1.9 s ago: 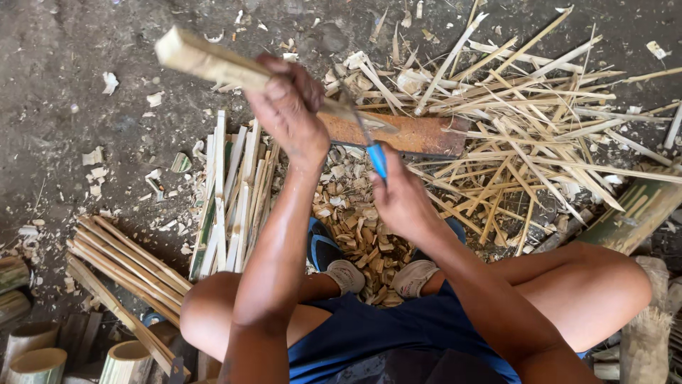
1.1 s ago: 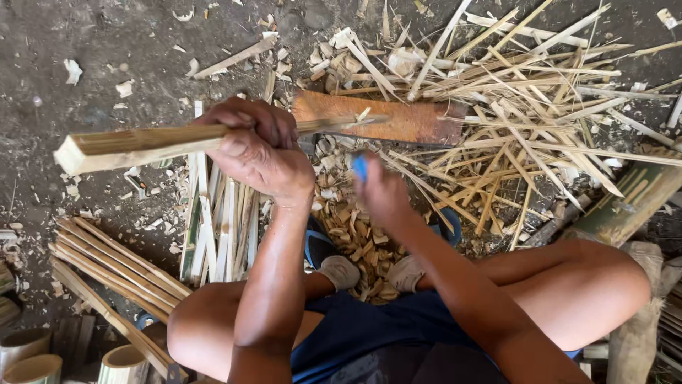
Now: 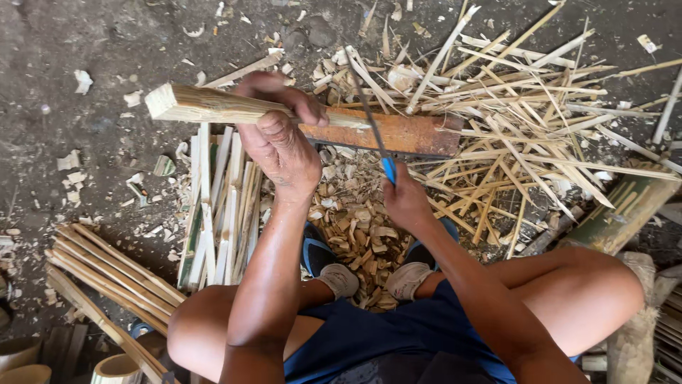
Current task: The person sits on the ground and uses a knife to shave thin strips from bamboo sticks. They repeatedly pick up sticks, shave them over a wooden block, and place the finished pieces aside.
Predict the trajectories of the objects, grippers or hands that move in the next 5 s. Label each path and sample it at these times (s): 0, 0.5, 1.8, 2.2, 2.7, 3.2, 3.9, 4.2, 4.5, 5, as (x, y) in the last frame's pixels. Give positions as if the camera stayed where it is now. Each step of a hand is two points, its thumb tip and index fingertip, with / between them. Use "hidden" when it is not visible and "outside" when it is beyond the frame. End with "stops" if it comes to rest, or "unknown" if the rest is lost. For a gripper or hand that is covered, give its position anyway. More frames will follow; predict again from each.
knife with blue handle: (374, 128) (340, 153) (395, 137) (374, 122) (376, 119) (368, 124) (388, 141) (373, 151) (297, 171) (221, 248)
split bamboo stick: (261, 111) (237, 126) (255, 113) (268, 83) (276, 65) (262, 54) (284, 48) (253, 118) (189, 157) (93, 316)
left hand: (262, 122)/(277, 88) (236, 143)/(261, 124) (257, 112)/(266, 76) (309, 74)/(300, 62) (315, 72)/(290, 42) (262, 41)/(254, 26) (324, 75)/(312, 59) (285, 113)/(276, 115) (223, 134)/(204, 131) (174, 277)/(160, 284)
right hand: (387, 183)/(391, 177) (372, 185)/(376, 172) (398, 174)/(405, 169) (380, 163)/(387, 153) (385, 170)/(393, 163) (380, 163)/(386, 154) (399, 192)/(406, 190) (385, 195)/(390, 190) (330, 211)/(333, 206) (267, 262)/(272, 253)

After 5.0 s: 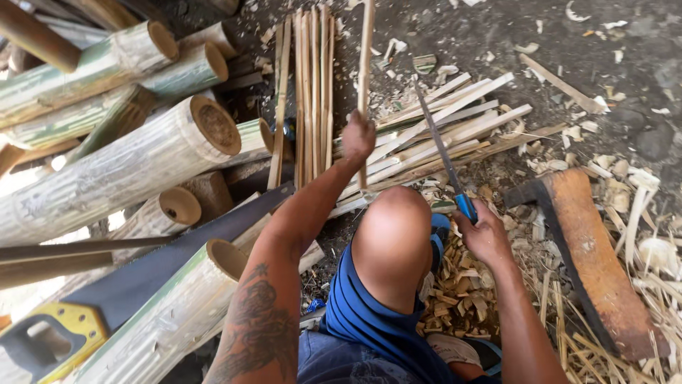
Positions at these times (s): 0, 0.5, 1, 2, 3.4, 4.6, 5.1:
knife with blue handle: (447, 162) (416, 159) (438, 167) (612, 234) outside outside (639, 259)
split bamboo stick: (363, 91) (319, 80) (414, 95) stops
split bamboo stick: (437, 117) (437, 117) (437, 117) (607, 98) outside outside outside
left hand: (372, 122)/(359, 112) (334, 147)/(336, 138) (389, 166)/(394, 156) outside outside outside outside
right hand: (457, 213)/(462, 212) (429, 204)/(436, 206) (446, 222)/(451, 217) (556, 278)/(561, 275) outside (658, 312)/(669, 307) (619, 283)/(642, 281)

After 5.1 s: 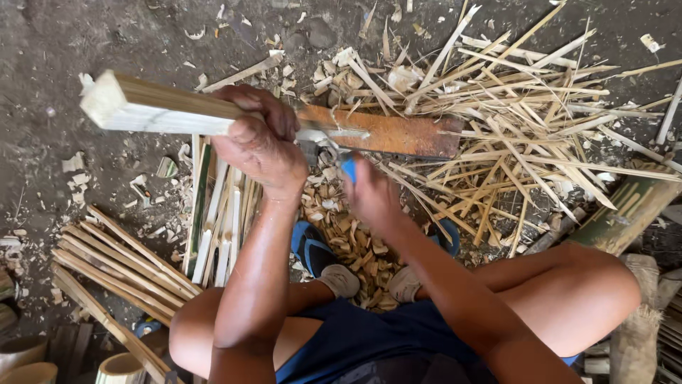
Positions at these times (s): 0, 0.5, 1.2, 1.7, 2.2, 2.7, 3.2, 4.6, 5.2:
knife with blue handle: (342, 153) (367, 149) (373, 135) (367, 111) (337, 119) (332, 121) (337, 115) (328, 144) (333, 146)
split bamboo stick: (234, 119) (208, 105) (189, 94) (223, 100) (244, 103) (236, 113) (251, 118) (198, 118) (177, 124)
left hand: (242, 136)/(265, 107) (209, 114)/(238, 94) (194, 107)/(224, 79) (186, 56)/(171, 33) (234, 87)/(236, 58) (234, 104)/(246, 77) (258, 113)/(260, 81) (218, 126)/(237, 105) (185, 134)/(205, 103)
right hand: (358, 173)/(362, 157) (370, 163)/(366, 164) (384, 178)/(393, 173) (390, 183)/(398, 167) (367, 175)/(368, 163) (367, 177)/(369, 166) (372, 178)/(377, 163) (354, 190)/(355, 176) (352, 178)/(358, 169)

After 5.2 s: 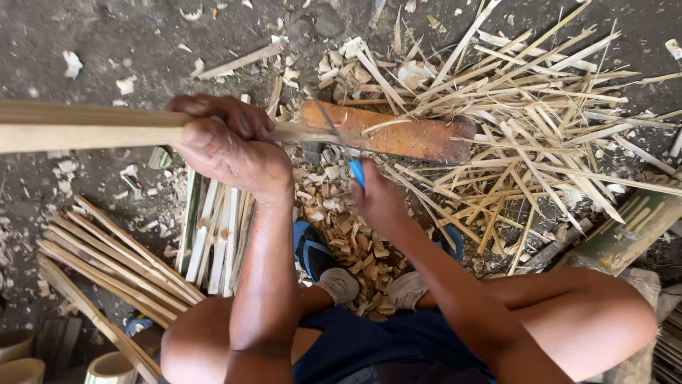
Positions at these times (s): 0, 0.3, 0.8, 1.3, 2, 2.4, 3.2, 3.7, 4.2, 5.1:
knife with blue handle: (341, 144) (366, 126) (396, 137) (402, 98) (375, 144) (448, 113) (383, 147) (371, 139) (396, 101) (388, 134)
split bamboo stick: (186, 128) (177, 124) (173, 104) (263, 103) (312, 93) (339, 87) (333, 94) (307, 82) (297, 86) (285, 83)
left hand: (195, 139)/(217, 104) (197, 130)/(220, 97) (206, 100)/(221, 82) (236, 84)/outside (318, 89)/outside (369, 106)/outside (344, 81)/(343, 51) (337, 98)/(334, 83) (333, 108)/(336, 95) (320, 94)/(314, 85)
right hand: (360, 177)/(366, 168) (378, 174)/(387, 161) (403, 183)/(412, 178) (420, 198)/(429, 174) (400, 187)/(396, 170) (415, 192)/(424, 174) (391, 178)/(399, 169) (383, 174)/(390, 162) (397, 171)/(403, 163) (399, 183)/(408, 177)

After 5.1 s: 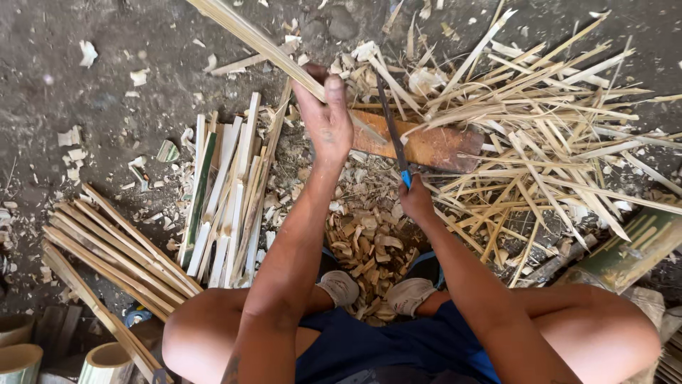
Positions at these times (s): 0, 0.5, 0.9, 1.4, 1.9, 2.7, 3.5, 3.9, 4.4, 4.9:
knife with blue handle: (393, 133) (423, 155) (403, 135) (345, 140) (359, 129) (367, 142) (369, 121) (332, 125) (387, 155) (385, 164)
split bamboo stick: (298, 75) (367, 40) (334, 66) (260, 113) (244, 135) (193, 135) (263, 111) (235, 122) (226, 127) (225, 96)
left hand: (332, 87)/(326, 78) (281, 40)/(273, 15) (358, 91)/(351, 70) (271, 127)/(300, 111) (260, 144)/(284, 127) (215, 141)/(246, 124) (274, 126)/(307, 107) (248, 142)/(281, 124) (246, 133)/(282, 114) (237, 110)/(273, 97)
right hand: (402, 182)/(412, 177) (415, 191)/(416, 195) (401, 195)/(406, 194) (375, 191)/(377, 176) (371, 194)/(378, 179) (380, 190)/(391, 172) (385, 183)/(390, 167) (378, 182)/(381, 167) (384, 177)/(392, 165) (387, 183)/(392, 173)

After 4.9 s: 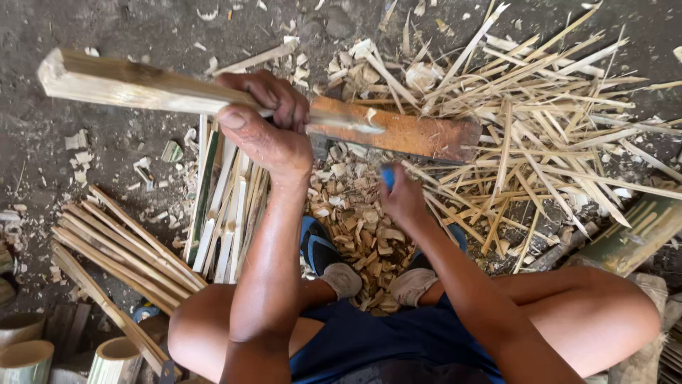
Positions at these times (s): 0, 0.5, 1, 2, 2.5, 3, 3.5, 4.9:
knife with blue handle: (384, 162) (370, 131) (387, 128) (410, 94) (399, 127) (391, 139) (393, 144) (234, 239)
split bamboo stick: (218, 100) (199, 104) (245, 107) (361, 64) (358, 64) (325, 59) (298, 58) (142, 295)
left hand: (230, 114)/(267, 100) (224, 116)/(260, 106) (293, 96)/(260, 57) (380, 48)/(364, 41) (373, 42)/(362, 31) (345, 36)/(332, 31) (352, 109)/(342, 92) (193, 297)/(181, 290)
right hand: (386, 180)/(391, 171) (382, 178)/(390, 166) (395, 180)/(403, 168) (420, 162)/(421, 151) (407, 164)/(412, 153) (402, 179)/(409, 167) (400, 193)/(409, 188) (283, 258)/(292, 251)

